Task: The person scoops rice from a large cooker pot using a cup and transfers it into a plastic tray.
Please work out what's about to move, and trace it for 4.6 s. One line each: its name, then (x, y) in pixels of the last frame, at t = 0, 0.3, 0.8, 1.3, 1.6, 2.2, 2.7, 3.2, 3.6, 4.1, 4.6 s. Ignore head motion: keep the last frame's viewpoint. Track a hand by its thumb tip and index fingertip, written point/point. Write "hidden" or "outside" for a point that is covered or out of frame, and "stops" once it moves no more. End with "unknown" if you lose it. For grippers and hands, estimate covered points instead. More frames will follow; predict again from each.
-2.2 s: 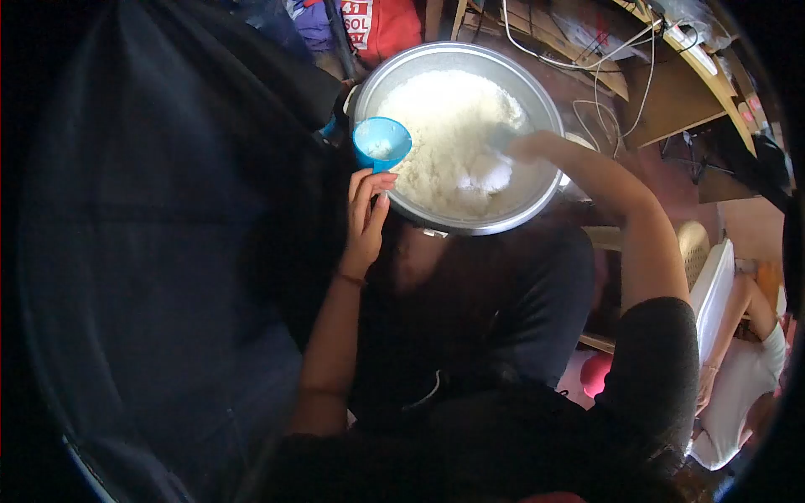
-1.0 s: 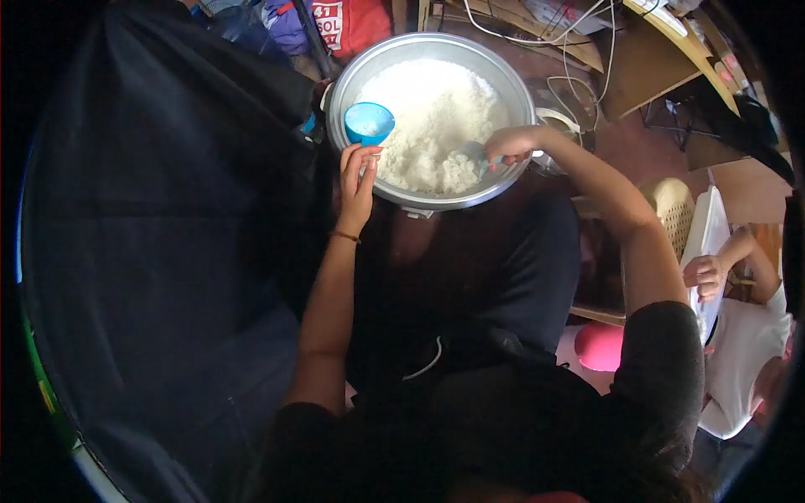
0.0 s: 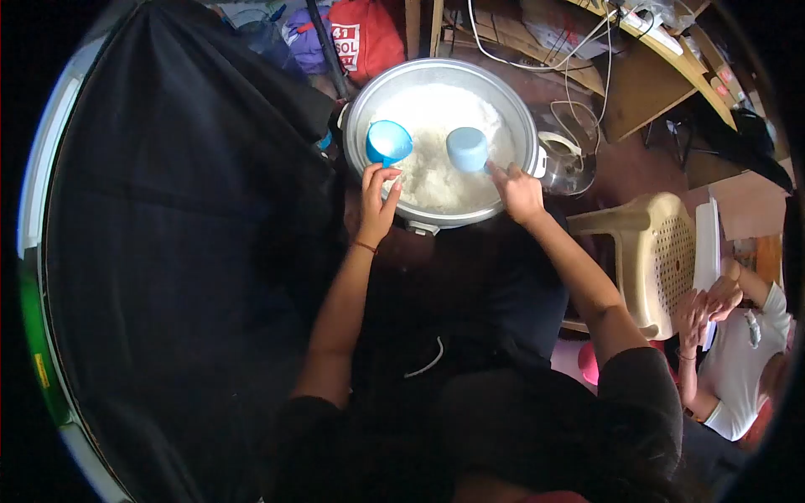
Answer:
bright blue plastic cup: (389, 142) (393, 141) (393, 140) (389, 143) (382, 155) (428, 159) (464, 165) (498, 124) (485, 115) (479, 134) (465, 160)
pale blue long-handled scoop: (469, 151) (473, 140) (475, 131) (455, 96) (113, 135) hidden hidden hidden hidden hidden hidden
left hand: (399, 184)/(399, 174) (403, 183)/(402, 172) (405, 181)/(403, 171) (404, 185)/(401, 177) (399, 189)/(396, 181) (404, 200)/(400, 190) (456, 206)/(453, 194) (430, 215)/(431, 202) (326, 252)/(324, 245) (321, 256)/(319, 248) (319, 250)/(320, 243)
right hand: (500, 182)/(491, 164) (495, 174)/(491, 156) (496, 169)/(494, 150) (497, 117)/(473, 128) (105, 166)/(117, 176) unknown

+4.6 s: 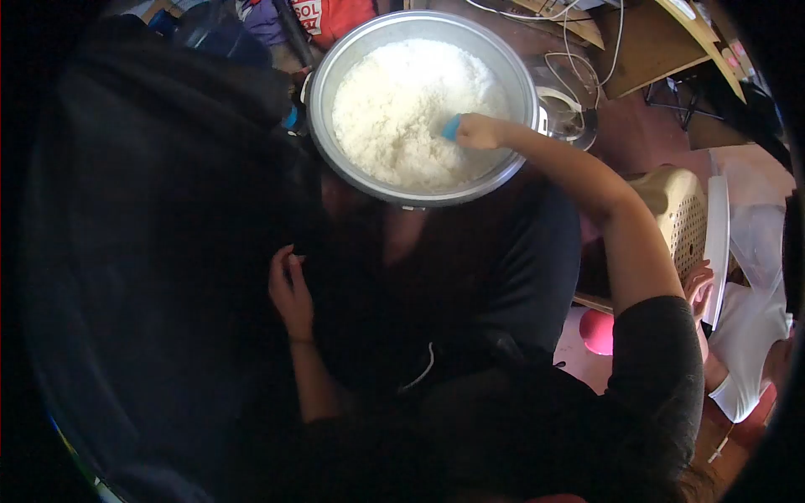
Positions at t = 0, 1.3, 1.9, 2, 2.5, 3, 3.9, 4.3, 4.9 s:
bright blue plastic cup: (453, 127) (478, 115) (727, 170) (741, 208) (735, 231) (757, 217) (411, 152) (408, 164) (413, 147)
left hand: (292, 258)/(292, 249) (301, 228)/(300, 221) (307, 226)/(307, 218) (307, 226)/(307, 218) (310, 225)/(309, 217) (310, 224)/(309, 213) (269, 274)/(269, 261) (269, 269)/(269, 256) (290, 247)/(287, 234)
right hand: (458, 140)/(466, 141) (513, 113)/(516, 122) (741, 204)/(734, 212) (754, 222)/(747, 222) (720, 250)/(720, 251) (741, 232)/(742, 232) (393, 131)/(399, 146) (402, 155)/(406, 168) (419, 119)/(422, 125)

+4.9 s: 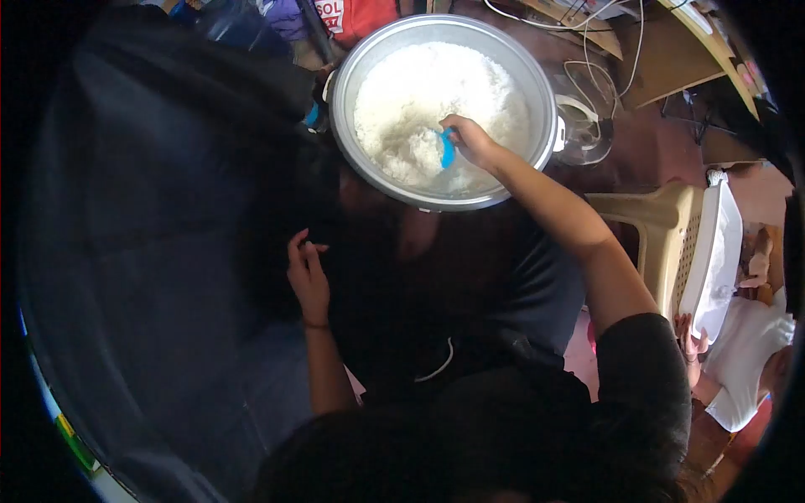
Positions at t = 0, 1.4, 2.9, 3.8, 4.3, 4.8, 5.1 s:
bright blue plastic cup: (436, 150) (519, 77) (516, 76) (443, 142) (433, 155) (465, 102) (652, 120)
left hand: (310, 244)/(307, 230) (319, 225)/(318, 214) (309, 255)/(305, 243) (289, 286)/(286, 273) (300, 259)/(294, 246) (310, 236)/(307, 224) (317, 229)/(316, 218)
right hand: (443, 122)/(446, 128) (565, 78)/(559, 87) (514, 106)/(519, 98) (441, 142)/(449, 149) (443, 122)/(453, 130) (503, 96)/(507, 108) (687, 154)/(677, 169)

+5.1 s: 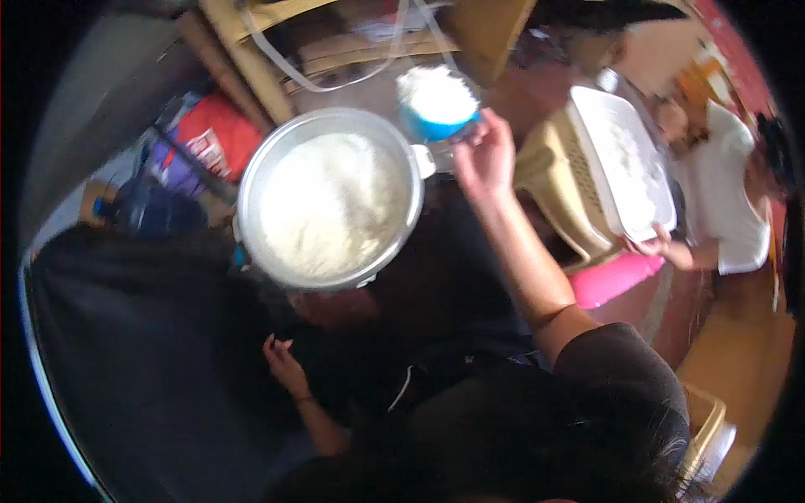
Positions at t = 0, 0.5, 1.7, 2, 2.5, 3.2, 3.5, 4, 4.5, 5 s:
bright blue plastic cup: (440, 113) (628, 113) (643, 106) (651, 112) (474, 76) (369, 220) (350, 240) (326, 236) (426, 120) (653, 149)
left hand: (277, 342)/(274, 335) (281, 336)/(276, 327) (278, 345)/(273, 336) (278, 345)/(272, 335) (278, 348)/(273, 339) (278, 386)/(270, 378) (277, 377)/(268, 369) (277, 360)/(270, 352) (281, 335)/(275, 328) (284, 320)/(280, 313)
right hand: (491, 111)/(489, 130) (620, 140)/(624, 141) (641, 128)/(648, 131) (676, 115)/(667, 121) (489, 104)/(489, 100) (352, 215)/(357, 219) (334, 238)/(337, 240) (319, 214)/(317, 220) (459, 109)/(455, 113) (648, 177)/(653, 177)

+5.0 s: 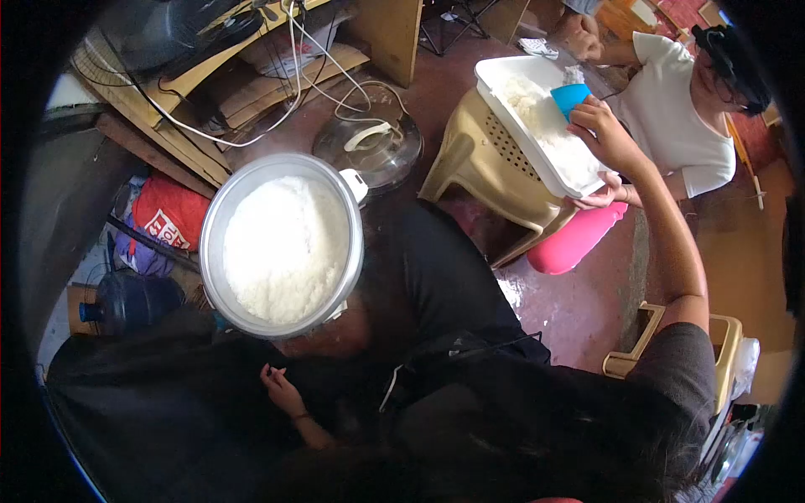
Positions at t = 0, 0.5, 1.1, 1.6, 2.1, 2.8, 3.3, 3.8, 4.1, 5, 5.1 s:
bright blue plastic cup: (570, 99) (579, 67) (274, 227) (269, 253) (280, 301) (285, 299) (259, 252) (506, 67) (548, 67) (484, 43) (398, 76)
left hand: (273, 370)/(267, 364) (273, 373)/(268, 367) (280, 405)/(274, 400) (287, 432)/(279, 427) (283, 425)/(275, 420) (276, 404)/(268, 400) (274, 399)/(266, 394) (270, 385)/(265, 381) stops
right hand: (573, 130)/(579, 129) (577, 97)/(586, 98) (277, 240)/(284, 234) (275, 262)/(279, 262) (293, 307)/(301, 302) (281, 275)/(286, 277) (284, 231)/(288, 236) (547, 80)/(544, 91) (550, 91)/(557, 93) (495, 52)/(502, 55) (411, 90)/(414, 85)

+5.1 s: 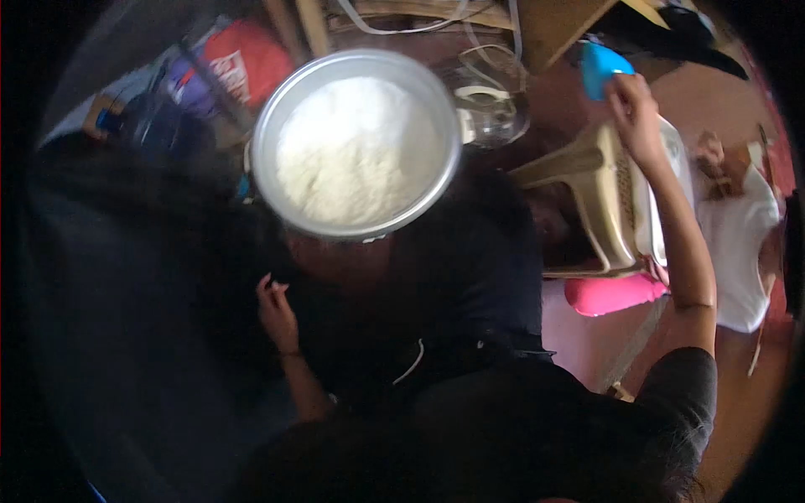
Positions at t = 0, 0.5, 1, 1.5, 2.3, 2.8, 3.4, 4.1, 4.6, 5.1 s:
bright blue plastic cup: (604, 70) (366, 78) (329, 108) (312, 166) (367, 160) (379, 143) (389, 147) (413, 131) (684, 112) (685, 152)
left hand: (275, 287)/(270, 277) (271, 341)/(265, 332) (276, 367)/(269, 359) (270, 351)/(260, 340) (270, 314)/(260, 303) (273, 296)/(263, 289) (271, 290)/(262, 282) (275, 291)/(263, 282) (275, 291)/(265, 281) (278, 278)/(267, 268)
right hand: (609, 89)/(611, 87) (365, 100)/(367, 100) (323, 123)/(327, 123) (318, 170)/(323, 175) (389, 135)/(394, 141) (411, 118)/(411, 130) (417, 124)/(421, 138) (431, 124)/(422, 138) (710, 134)/(697, 136) (679, 180)/(681, 182)

